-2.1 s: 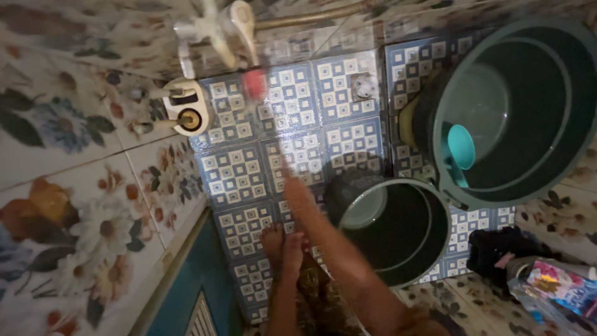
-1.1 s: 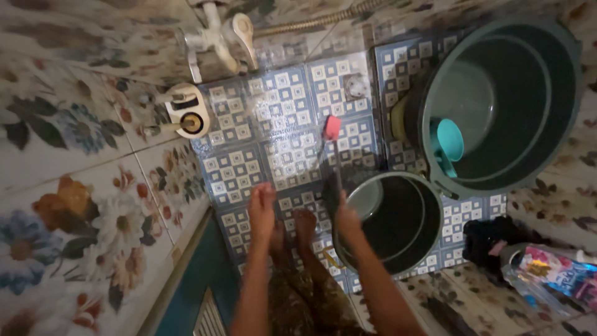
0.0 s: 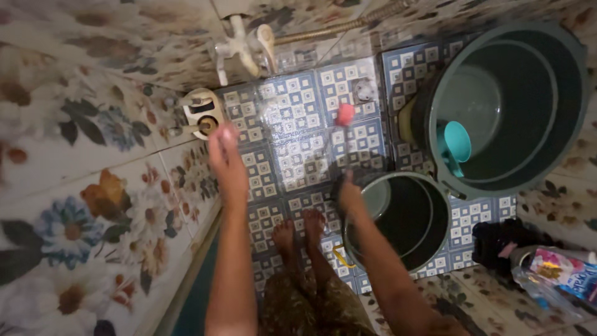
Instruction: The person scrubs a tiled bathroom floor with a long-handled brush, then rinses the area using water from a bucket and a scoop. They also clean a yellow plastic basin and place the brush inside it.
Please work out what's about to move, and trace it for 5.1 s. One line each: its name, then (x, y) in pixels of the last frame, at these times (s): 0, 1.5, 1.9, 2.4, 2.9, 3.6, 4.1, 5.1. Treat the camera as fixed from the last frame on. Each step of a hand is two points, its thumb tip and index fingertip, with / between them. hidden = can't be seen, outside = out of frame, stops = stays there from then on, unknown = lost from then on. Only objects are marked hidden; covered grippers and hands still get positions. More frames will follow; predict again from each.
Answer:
pink long-handled scrub brush: (348, 161) (393, 162) (397, 166) (361, 161) (337, 139) (300, 157) (276, 184) (254, 207)
dark bucket with yellow handles: (394, 221) (394, 221) (394, 221) (394, 221) (394, 221) (395, 214) (355, 241) (327, 245)
left hand: (230, 134)/(233, 129) (283, 209)/(288, 211) (308, 218)/(310, 219) (377, 186)/(373, 188) (339, 175)/(340, 174) (300, 197)/(303, 196) (279, 220)/(282, 221) (260, 233)/(264, 230)
right hand: (342, 189)/(347, 167) (421, 186)/(424, 196) (429, 203)/(415, 197) (380, 215)/(371, 210) (407, 254)/(405, 231) (390, 271)/(377, 259) (350, 272)/(355, 260) (283, 250)/(292, 236)

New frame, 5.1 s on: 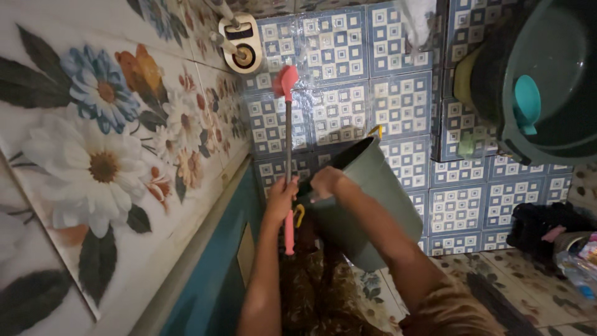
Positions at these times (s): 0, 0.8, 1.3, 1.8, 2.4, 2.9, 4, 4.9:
pink long-handled scrub brush: (288, 154) (300, 167) (304, 166) (332, 135) (376, 109) (379, 113) (278, 191) (281, 188)
dark bucket with yellow handles: (362, 203) (387, 206) (380, 204) (418, 185) (434, 201) (433, 203) (395, 135) (348, 44)
left hand: (294, 182)/(297, 180) (305, 188)/(304, 195) (308, 187)/(307, 195) (328, 164)/(320, 163) (358, 150)/(354, 138) (363, 152)/(359, 144) (285, 208)/(286, 212) (288, 206)/(290, 212)
right hand: (314, 204)/(323, 191) (357, 200)/(372, 189) (363, 208)/(382, 198) (415, 240)/(410, 233) (427, 265)/(421, 248) (425, 262)/(420, 250) (395, 204)/(389, 198) (316, 125)/(320, 110)

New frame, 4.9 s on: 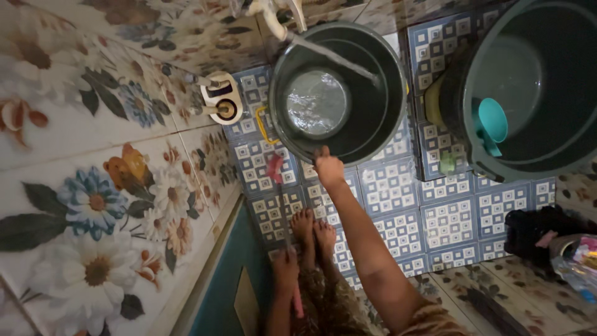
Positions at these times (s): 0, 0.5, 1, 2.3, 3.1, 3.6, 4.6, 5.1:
pink long-handled scrub brush: (285, 229) (313, 234) (357, 209) (343, 201) (309, 202) (299, 198) (303, 185) (314, 185)
dark bucket with yellow handles: (337, 95) (337, 80) stops
turquoise water scoop: (491, 123) (491, 123) (491, 123) (373, 62) (350, 57) (314, 162) (333, 131) (399, 131)
left hand: (292, 247)/(294, 251) (319, 243)/(320, 252) (364, 216)/(363, 223) (349, 201)/(331, 187) (320, 201)/(324, 208) (306, 186)/(307, 194) (307, 185)/(310, 192) (309, 188)/(314, 195)
right hand: (314, 168)/(316, 153) (395, 216)/(393, 205) (437, 181)/(437, 175) (407, 122)/(401, 116) (388, 121)/(380, 114) (389, 210)/(376, 186) (394, 188)/(384, 162) (415, 199)/(419, 179)

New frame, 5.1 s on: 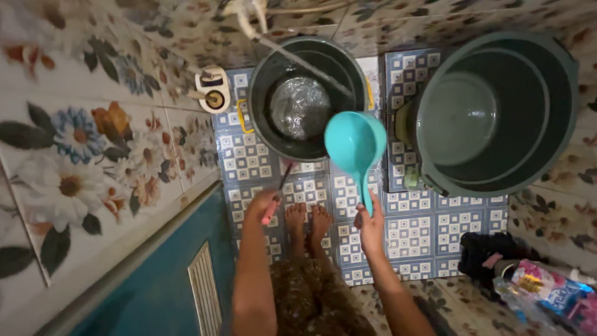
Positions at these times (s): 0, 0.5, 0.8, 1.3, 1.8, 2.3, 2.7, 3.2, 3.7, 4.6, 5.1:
pink long-handled scrub brush: (281, 187) (302, 198) (308, 193) (320, 195) (327, 186) (326, 181) (344, 180) (361, 175) (372, 161) (372, 170) (374, 177)
large grey-green tub: (494, 114) (494, 114) (494, 114) (494, 114) (458, 89) (462, 138) (430, 243) (407, 269) (408, 245) (399, 264) (399, 264)
turquoise water scoop: (355, 147) (393, 156) (429, 143) (441, 124) (450, 242) stops
clear container with green soap: (411, 178) (411, 178) (411, 178) (411, 178) (411, 178) (411, 178) (411, 178) (411, 178) (411, 178) (411, 178) (425, 186)
left hand: (276, 189)/(279, 195) (301, 206)/(300, 208) (312, 213)/(306, 202) (320, 216)/(316, 203) (322, 214)/(320, 200) (323, 208)/(318, 196) (339, 208)/(334, 195) (352, 198)/(349, 186) (361, 186)/(359, 174) (362, 199)/(360, 186) (366, 204)/(362, 192)
right hand: (360, 207)/(367, 191) (392, 209)/(389, 200) (415, 192)/(414, 186) (441, 159)/(435, 157) (450, 157)/(444, 160) (425, 210)/(423, 206) (387, 293)/(375, 286) (357, 282)/(348, 276) (370, 264)/(365, 262) (409, 196)/(418, 200) (421, 199)/(421, 202)

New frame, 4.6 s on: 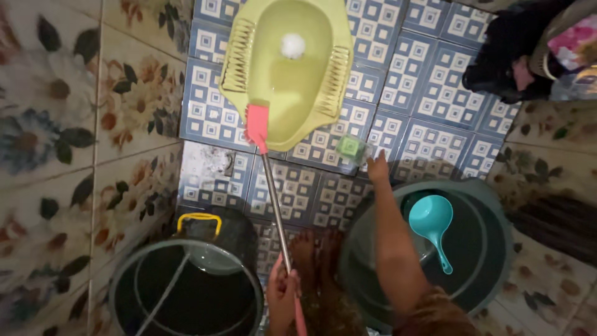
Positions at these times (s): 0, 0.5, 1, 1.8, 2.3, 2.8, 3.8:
pink long-handled scrub brush: (279, 222) (288, 227) (293, 231) (287, 231) (287, 235) (267, 239) (294, 222)
clear container with green soap: (353, 149) (356, 140) (354, 113) (362, 104) (317, 66) (246, 49) (371, 137)
left hand: (295, 276)/(283, 257) (302, 280)/(292, 261) (307, 279)/(297, 261) (304, 280)/(295, 260) (301, 282)/(293, 263) (286, 285)/(276, 265) (310, 263)/(302, 244)
right hand: (367, 154)/(382, 144) (380, 147)/(384, 149) (386, 122)/(391, 124) (389, 113)/(395, 117) (351, 76)/(360, 80) (289, 53)/(299, 57) (379, 147)/(377, 149)

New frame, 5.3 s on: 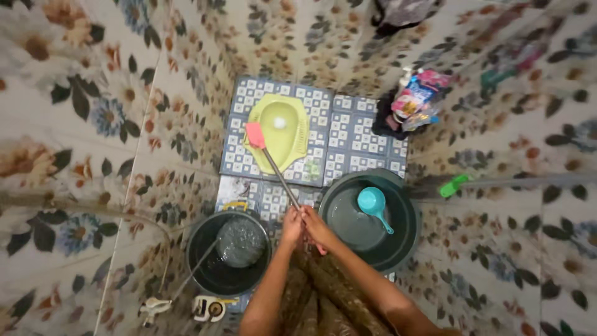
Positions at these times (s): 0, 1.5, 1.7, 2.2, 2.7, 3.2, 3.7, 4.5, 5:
pink long-handled scrub brush: (283, 182) (302, 162) (297, 163) (301, 151) (353, 127) (345, 131) (354, 129) (343, 137) (312, 128)
left hand: (304, 205)/(306, 206) (326, 185)/(327, 183) (321, 183)/(322, 184) (312, 177)/(313, 173) (307, 159)/(307, 156) (307, 178)/(307, 176) (303, 209)/(302, 206) (361, 248)/(364, 248) (302, 190)/(304, 191)
right hand: (304, 212)/(301, 207) (327, 196)/(320, 188) (322, 194)/(316, 185) (328, 181)/(322, 173) (370, 146)/(366, 142) (364, 145)/(358, 143) (368, 142)/(363, 140) (354, 145)/(350, 143) (330, 134)/(324, 130)

